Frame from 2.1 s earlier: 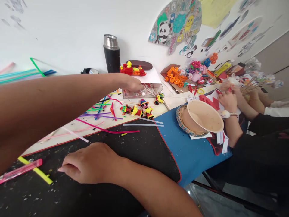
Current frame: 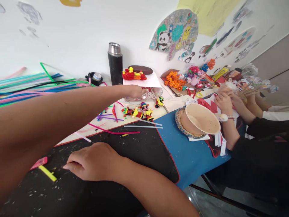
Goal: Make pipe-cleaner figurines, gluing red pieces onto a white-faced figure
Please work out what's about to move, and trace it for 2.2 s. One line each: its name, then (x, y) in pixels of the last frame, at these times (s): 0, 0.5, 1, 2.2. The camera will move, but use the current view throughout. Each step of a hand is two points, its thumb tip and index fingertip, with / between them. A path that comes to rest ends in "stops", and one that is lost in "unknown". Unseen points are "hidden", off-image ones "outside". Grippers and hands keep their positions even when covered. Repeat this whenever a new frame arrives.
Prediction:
left hand: (149, 90)/(141, 94) (151, 90)/(140, 95) (151, 90)/(140, 96) (45, 144)/(54, 139)
right hand: (63, 168)/(71, 168) (62, 167)/(71, 167) (64, 167)/(70, 166) (71, 152)/(75, 155)

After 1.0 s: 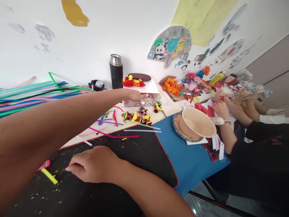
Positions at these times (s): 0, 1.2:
left hand: (149, 96)/(139, 102) (52, 146)/(59, 142)
right hand: (66, 170)/(71, 169) (72, 155)/(76, 158)

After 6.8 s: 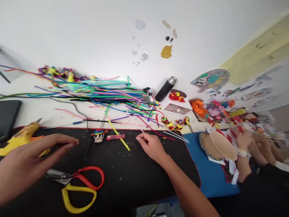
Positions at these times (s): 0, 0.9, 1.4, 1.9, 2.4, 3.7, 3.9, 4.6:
white-faced figurine with colorful headdress: (98, 136) (98, 136) (98, 136) (98, 136) (98, 137) (101, 133) stops
short yellow pipe cleaner: (120, 136) (120, 136) (120, 136) (120, 136) (120, 136) (111, 129) stops
left hand: (69, 145)/(73, 141) (99, 116)/(95, 118) (90, 118)/(89, 116) (97, 146)/(99, 128) (98, 143)/(99, 132) (101, 138)/(101, 127) stops
right hand: (138, 137)/(136, 139) (121, 118)/(118, 119) (126, 116)/(125, 118) (121, 119)/(120, 121) (118, 121)/(116, 123) (107, 131)/(105, 131) (108, 132)/(105, 132) (109, 132)/(108, 133)

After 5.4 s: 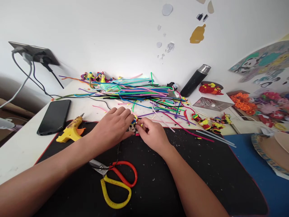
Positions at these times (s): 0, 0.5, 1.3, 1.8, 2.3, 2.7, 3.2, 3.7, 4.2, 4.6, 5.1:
white-faced figurine with colorful headdress: (133, 126) (133, 128) (130, 128) (129, 127) (132, 117) (134, 118) (137, 115) stops
short yellow pipe cleaner: (141, 125) (142, 125) (141, 124) (141, 125) (137, 120) (141, 126) (148, 134) (155, 144) stops
left hand: (132, 131)/(132, 119) (133, 134)/(131, 121) (133, 132)/(131, 123) (131, 131)/(129, 123) (135, 122)/(135, 113) (137, 123)/(138, 113) (137, 121)/(138, 105) (136, 119)/(139, 114) (139, 122)/(139, 117) (139, 123)/(138, 118) (137, 127)/(139, 105)
right hand: (138, 126)/(137, 127) (138, 127)/(137, 129) (140, 128)/(140, 128) (139, 127)/(139, 128) (139, 121)/(138, 122) (137, 122)/(136, 126) (139, 120)/(139, 125) stops

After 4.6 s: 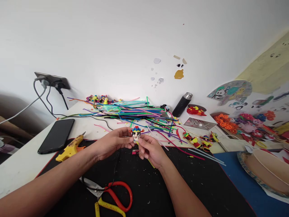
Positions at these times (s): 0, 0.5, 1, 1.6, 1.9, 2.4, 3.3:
white-faced figurine with colorful headdress: (136, 134) (136, 134) (134, 135) (133, 137) (127, 128) (111, 122) (101, 125)
short yellow pipe cleaner: (150, 163) (151, 163) (150, 161) (149, 160) (148, 159) (147, 157) (134, 138)
left hand: (137, 140)/(136, 136) (134, 144)/(136, 125) (136, 145)/(138, 125) (136, 143)/(139, 132) (131, 135)/(131, 123) (116, 127)/(116, 119) (104, 130)/(105, 123)

